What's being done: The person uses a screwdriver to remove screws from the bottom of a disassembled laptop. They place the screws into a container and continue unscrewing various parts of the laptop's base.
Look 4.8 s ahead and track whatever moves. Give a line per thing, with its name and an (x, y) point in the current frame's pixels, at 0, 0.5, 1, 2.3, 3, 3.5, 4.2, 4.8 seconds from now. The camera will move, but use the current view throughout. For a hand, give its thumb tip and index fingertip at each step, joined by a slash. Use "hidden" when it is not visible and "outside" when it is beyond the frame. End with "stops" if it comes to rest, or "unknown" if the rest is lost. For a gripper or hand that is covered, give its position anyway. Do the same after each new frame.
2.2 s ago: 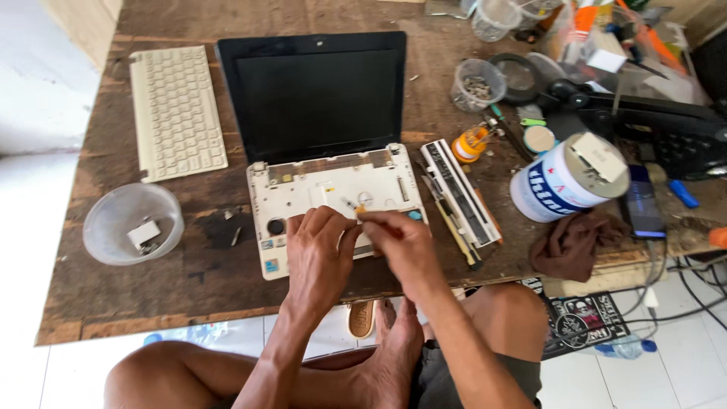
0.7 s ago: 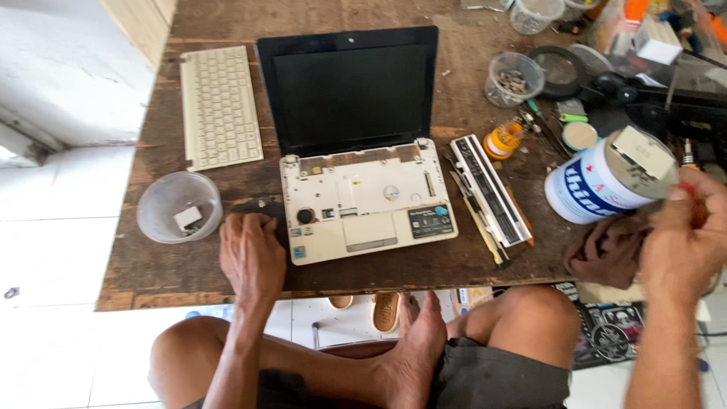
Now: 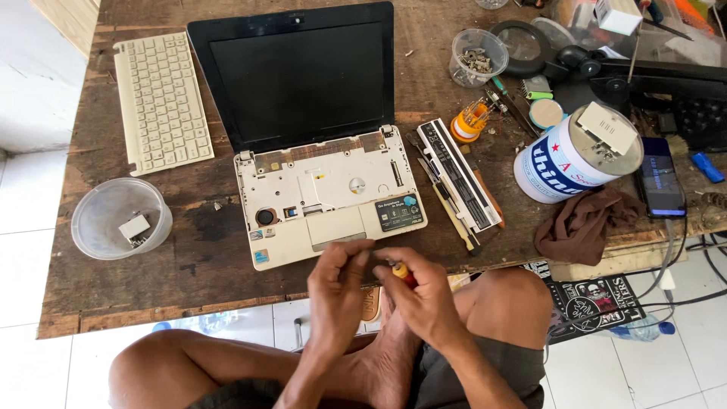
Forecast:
red and yellow screwdriver: (400, 270) (406, 265) (441, 208) (428, 216) (428, 216) (428, 216) (428, 216) (437, 211)
left hand: (364, 255)/(373, 244) (380, 248)/(382, 254) (283, 214)/(270, 192) (233, 205)/(235, 187) (236, 205)/(238, 187) (235, 207)/(238, 187) (238, 206)/(238, 187) (257, 169)/(230, 143)
right hand: (377, 271)/(373, 256) (391, 258)/(389, 256) (440, 215)/(448, 211) (315, 160)/(307, 160) (288, 150)/(309, 158) (276, 152)/(305, 161) (326, 163)/(326, 163) (438, 226)/(444, 207)

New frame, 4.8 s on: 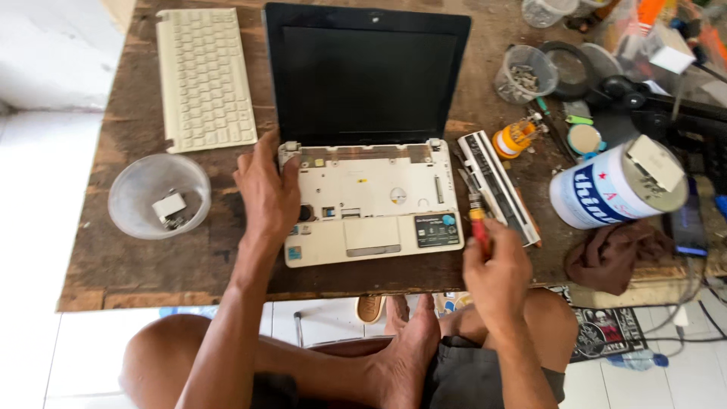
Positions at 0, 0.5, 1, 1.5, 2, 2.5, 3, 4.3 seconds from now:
red and yellow screwdriver: (478, 225) (376, 170) (298, 154) (293, 154) (281, 151) (271, 146) (269, 146) (284, 143)
left hand: (300, 160)/(277, 131) (295, 176)/(273, 160) (297, 175)/(267, 159) (294, 174)/(264, 157) (293, 177)/(265, 157) (294, 177)/(264, 156) (293, 179)/(266, 155) (290, 175)/(272, 166)
right hand: (475, 239)/(485, 222) (374, 170)/(383, 154) (292, 154)/(289, 138) (287, 155)/(283, 139) (270, 152)/(266, 137) (267, 139)/(279, 141) (270, 153)/(257, 135) (269, 144)/(266, 140)

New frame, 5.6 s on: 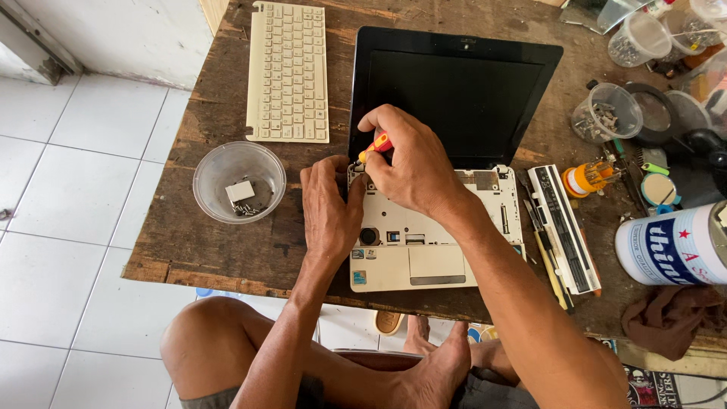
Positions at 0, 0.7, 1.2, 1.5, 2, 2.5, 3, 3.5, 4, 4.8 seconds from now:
white laptop with black screen: (438, 164) (437, 161) (440, 165) (436, 164) (437, 164) (429, 166) (420, 164) (438, 163) stops
red and yellow screwdriver: (375, 148) (398, 159) (376, 160) (376, 165) (411, 169) outside outside (589, 247) stops
left hand: (360, 175)/(347, 163) (348, 167)/(349, 176) (354, 172)/(357, 187) (353, 172)/(352, 197) (368, 186)/(370, 185) (351, 186)/(356, 165) (330, 190)/(345, 167) (332, 196)/(354, 170) (324, 182)/(343, 166) (365, 173)/(348, 152)
right hand: (374, 153)/(365, 126) (399, 153)/(409, 154) (365, 181)/(356, 166) (365, 179)/(356, 174) (393, 183)/(392, 186) outside outside (570, 258)/(566, 242) stops

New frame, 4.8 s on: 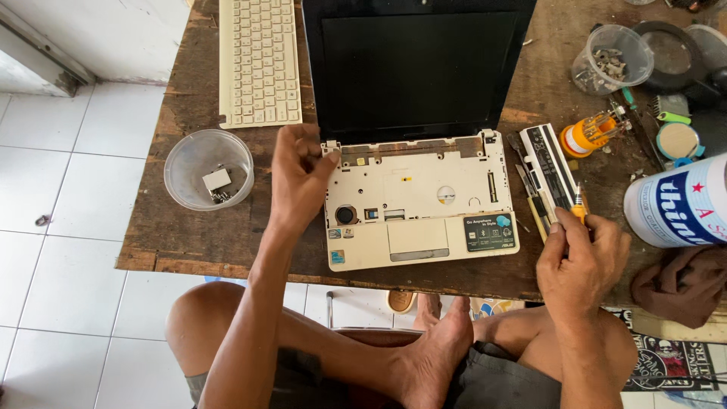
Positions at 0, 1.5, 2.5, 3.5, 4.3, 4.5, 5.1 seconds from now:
white laptop with black screen: (413, 135) (414, 139) (415, 139) (412, 138) (422, 139) (429, 139) (434, 128)
red and yellow screwdriver: (579, 212) (540, 251) (540, 251) (540, 251) (540, 251) (540, 251) hidden
left hand: (336, 153)/(316, 133) (327, 168)/(308, 147) (329, 167)/(312, 148) (351, 172)/(324, 146) (390, 263)/(328, 207) (391, 248)/(321, 197) (371, 177)/(287, 136)
right hand: (565, 226)/(558, 210) (503, 146)/(505, 124) (508, 195)/(509, 183) (509, 204)/(517, 196) (534, 206)/(543, 185) (555, 216)/(576, 180) (535, 216)/(548, 189)

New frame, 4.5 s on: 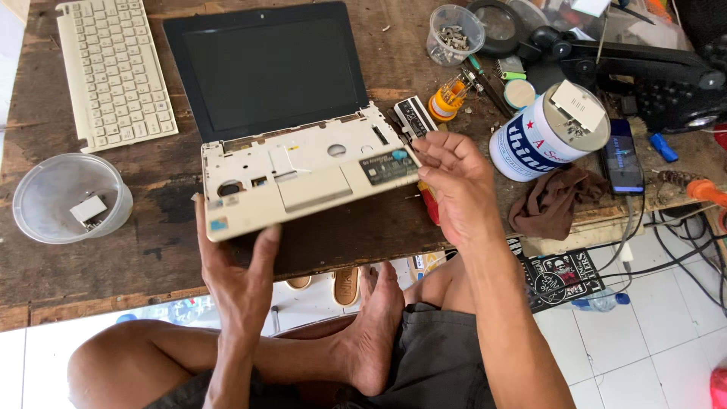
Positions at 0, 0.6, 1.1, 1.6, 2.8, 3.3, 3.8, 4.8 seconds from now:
white laptop with black screen: (289, 123) (280, 109) (273, 113) (274, 118) (279, 119) (280, 118) (281, 117) (275, 117)
left hand: (273, 231)/(195, 199) (232, 166)/(128, 141) (244, 183)/(140, 146) (358, 198)/(347, 196) (348, 202)/(299, 185) (343, 207)/(222, 183) (247, 180)/(97, 155) (340, 202)/(284, 176)
right hand: (420, 173)/(429, 138) (392, 173)/(399, 147) (386, 180)/(386, 160) (377, 190)/(382, 168) (378, 198)/(385, 175) (381, 195)/(382, 176) (380, 200)/(384, 179) (374, 193)/(367, 177)

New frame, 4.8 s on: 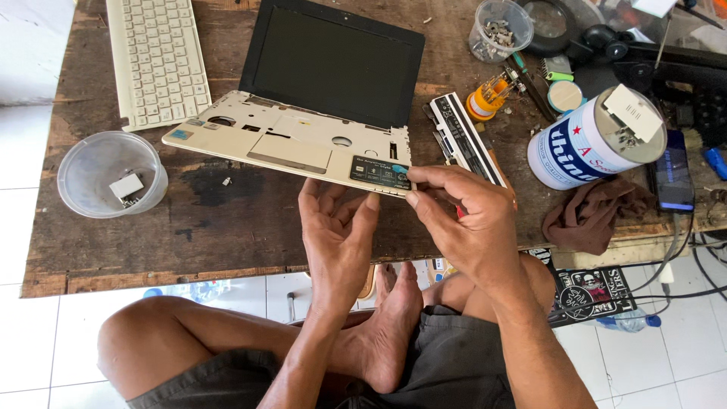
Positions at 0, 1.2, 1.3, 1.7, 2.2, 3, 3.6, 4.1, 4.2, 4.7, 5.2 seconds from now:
white laptop with black screen: (318, 107) (320, 105) (321, 106) (322, 107) (308, 108) (301, 106) (304, 99) (327, 119) (329, 123) (321, 132) (316, 126)
left hand: (376, 198)/(319, 167) (364, 199)/(298, 153) (371, 206)/(313, 159) (256, 161)/(149, 137) (244, 174)/(178, 117) (229, 153)/(189, 137) (238, 163)/(195, 141) (257, 199)/(220, 191) (266, 210)/(229, 213) (304, 247)/(291, 221) (358, 167)/(336, 150)
right hand: (413, 192)/(408, 175) (405, 201)/(399, 187) (407, 201)/(402, 186) (401, 205)/(386, 200) (368, 192)/(367, 208) (405, 210)/(397, 217) (396, 208)/(372, 201) (426, 223)/(458, 187) (435, 227)/(464, 190) (429, 227)/(434, 200) (432, 219)/(433, 202)

